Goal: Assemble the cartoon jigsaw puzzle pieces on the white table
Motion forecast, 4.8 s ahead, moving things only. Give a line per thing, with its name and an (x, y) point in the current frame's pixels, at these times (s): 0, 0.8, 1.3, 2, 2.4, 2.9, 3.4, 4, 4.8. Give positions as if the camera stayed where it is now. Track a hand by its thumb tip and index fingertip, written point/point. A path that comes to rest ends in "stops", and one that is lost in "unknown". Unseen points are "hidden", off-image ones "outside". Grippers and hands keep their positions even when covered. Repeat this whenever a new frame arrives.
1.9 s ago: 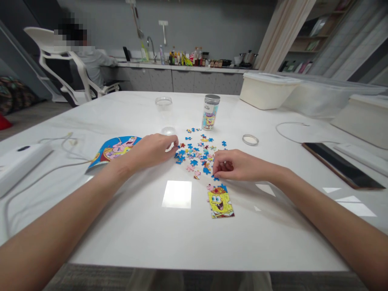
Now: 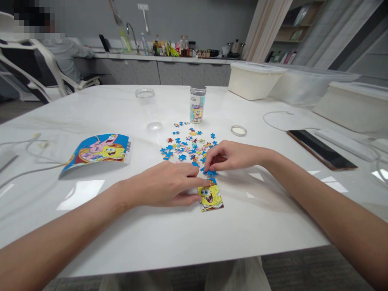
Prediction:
blue jigsaw piece: (204, 171) (204, 171) (204, 171) (204, 171) (204, 171) (204, 171) (203, 169) (211, 150) (234, 146)
blue jigsaw piece: (211, 174) (210, 177) (212, 177) (219, 154) (231, 149) hidden hidden hidden (237, 149)
left hand: (197, 196)/(206, 188) (199, 198)/(210, 189) (202, 210)/(210, 189) (201, 208)/(210, 188) (199, 203)/(209, 185) (190, 163)/(191, 158) (161, 148)/(164, 145) (153, 147)/(160, 145) (168, 147)/(168, 146)
right hand: (209, 172)/(205, 175) (209, 175)/(205, 179) (208, 175)/(204, 178) (217, 153)/(213, 156) (232, 147)/(227, 149) (235, 147)/(232, 148) (206, 175)/(204, 171) (215, 149)/(213, 149) (232, 141)/(228, 142)

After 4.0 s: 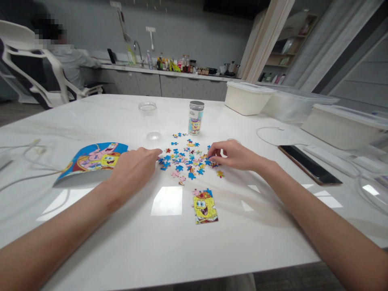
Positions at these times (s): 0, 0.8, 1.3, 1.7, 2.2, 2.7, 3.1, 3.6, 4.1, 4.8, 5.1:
blue jigsaw piece: (208, 162) (230, 159) (227, 158) stops
left hand: (152, 157)/(158, 155) (166, 157)/(166, 156) (169, 153)/(165, 156) (172, 155)/(168, 158) (171, 154)/(166, 158) (174, 156)/(167, 164) (188, 167)/(181, 175) (186, 166)/(183, 175) (187, 166)/(185, 173) (189, 169)/(186, 174) (188, 169)/(184, 175)
right hand: (211, 161)/(209, 161) (228, 154)/(225, 155) (228, 155)/(225, 156) (228, 154)/(224, 155) (224, 154)/(223, 155) (219, 149)/(216, 151) (192, 173)/(190, 174) (193, 172)/(191, 177) stops

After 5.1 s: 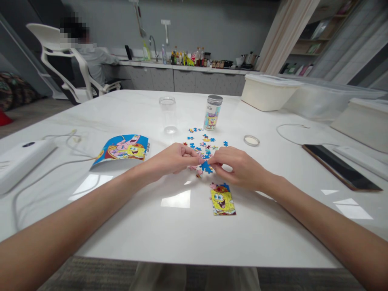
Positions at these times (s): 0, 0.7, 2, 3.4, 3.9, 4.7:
blue jigsaw piece: (205, 166) (180, 176) stops
blue jigsaw piece: hidden (185, 157) (209, 168) (183, 161) (184, 162) (182, 166)
left hand: (206, 163)/(202, 168) (183, 165)/(179, 164) (209, 170)/(205, 173) (182, 158)/(180, 160) (181, 167)/(179, 162) (178, 169)/(177, 166)
right hand: (214, 165)/(208, 169) (227, 148)/(221, 150) (212, 169)/(216, 178) (217, 157)/(215, 163) (216, 158)/(218, 166) (217, 157)/(218, 166)

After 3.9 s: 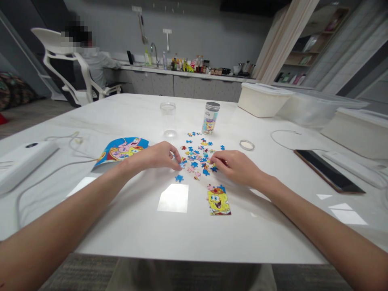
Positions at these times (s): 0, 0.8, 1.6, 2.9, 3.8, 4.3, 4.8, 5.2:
left hand: (180, 169)/(178, 165) (177, 171)/(176, 169) (178, 154)/(172, 156) (174, 153)/(176, 148) (177, 156)/(177, 155) stops
right hand: (213, 161)/(215, 168) (214, 160)/(215, 168) (230, 150)/(227, 156) (228, 149)/(223, 148) (222, 149)/(220, 147) (219, 150)/(222, 150) (225, 151)/(221, 150) (224, 151)/(222, 151)

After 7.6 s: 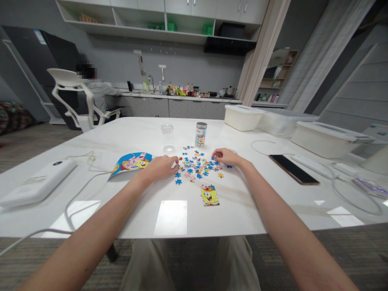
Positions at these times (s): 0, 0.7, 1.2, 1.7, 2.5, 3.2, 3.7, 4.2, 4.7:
left hand: (177, 166)/(176, 164) (177, 166)/(176, 165) (177, 166)/(176, 165) (177, 166)/(176, 165) (177, 166)/(176, 165) (198, 145)/(193, 144) (186, 153)/(184, 153) stops
right hand: (216, 160)/(213, 159) (216, 160)/(216, 159) (216, 161)/(216, 159) (216, 161)/(215, 159) (222, 162)/(213, 157) (217, 158)/(208, 151) stops

